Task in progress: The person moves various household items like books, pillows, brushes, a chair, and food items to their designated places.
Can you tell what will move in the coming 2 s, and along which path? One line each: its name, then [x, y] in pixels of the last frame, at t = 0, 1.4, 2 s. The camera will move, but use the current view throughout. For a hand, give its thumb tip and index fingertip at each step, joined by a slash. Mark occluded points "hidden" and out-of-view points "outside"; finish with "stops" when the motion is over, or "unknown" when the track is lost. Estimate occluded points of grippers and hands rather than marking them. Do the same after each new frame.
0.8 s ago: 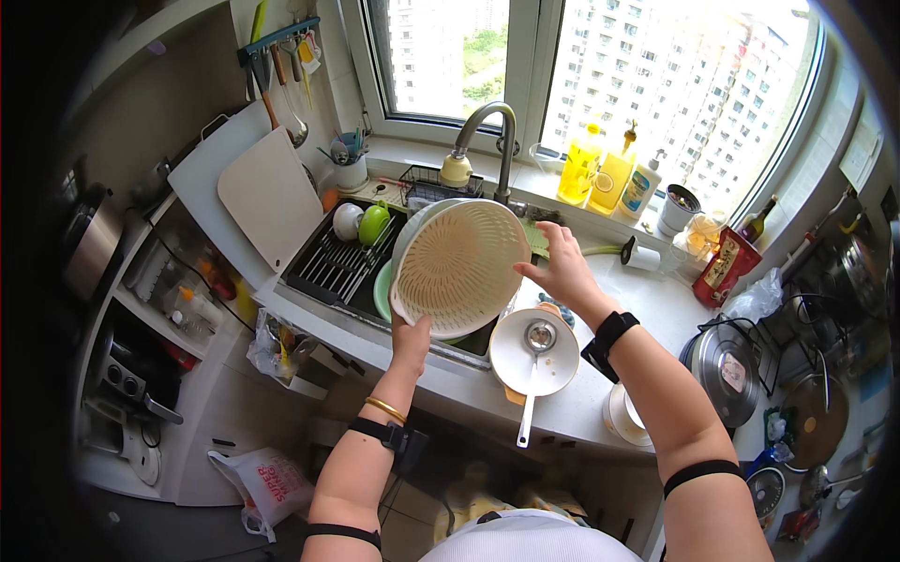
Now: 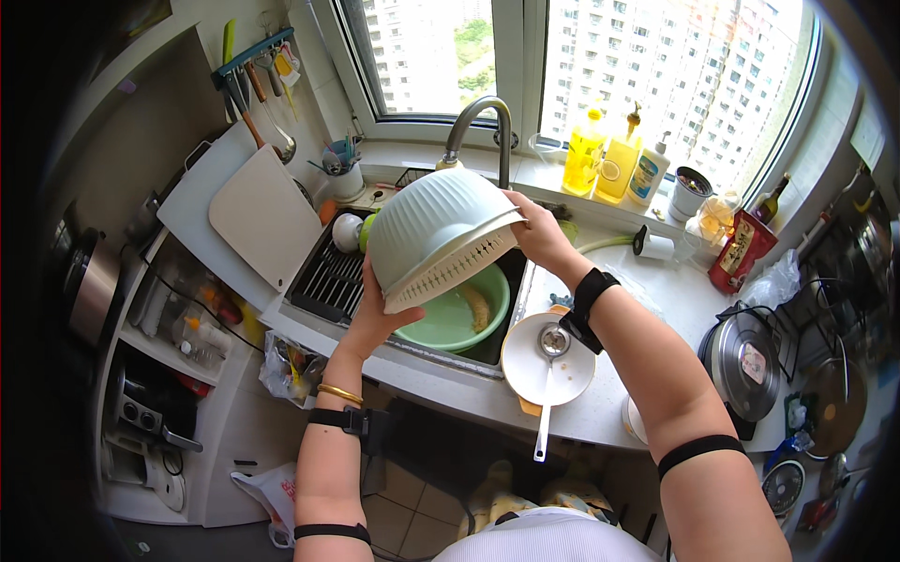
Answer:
cream plastic colander: [457, 267] [519, 240] [446, 257]
pale blue ribbed plastic basin: [436, 225] [381, 270] [425, 261]
left hand: [418, 310]/[378, 246] [356, 316]/[334, 290] [421, 319]/[383, 288]
right hand: [510, 218]/[498, 195] [580, 225]/[570, 204] [515, 252]/[502, 215]

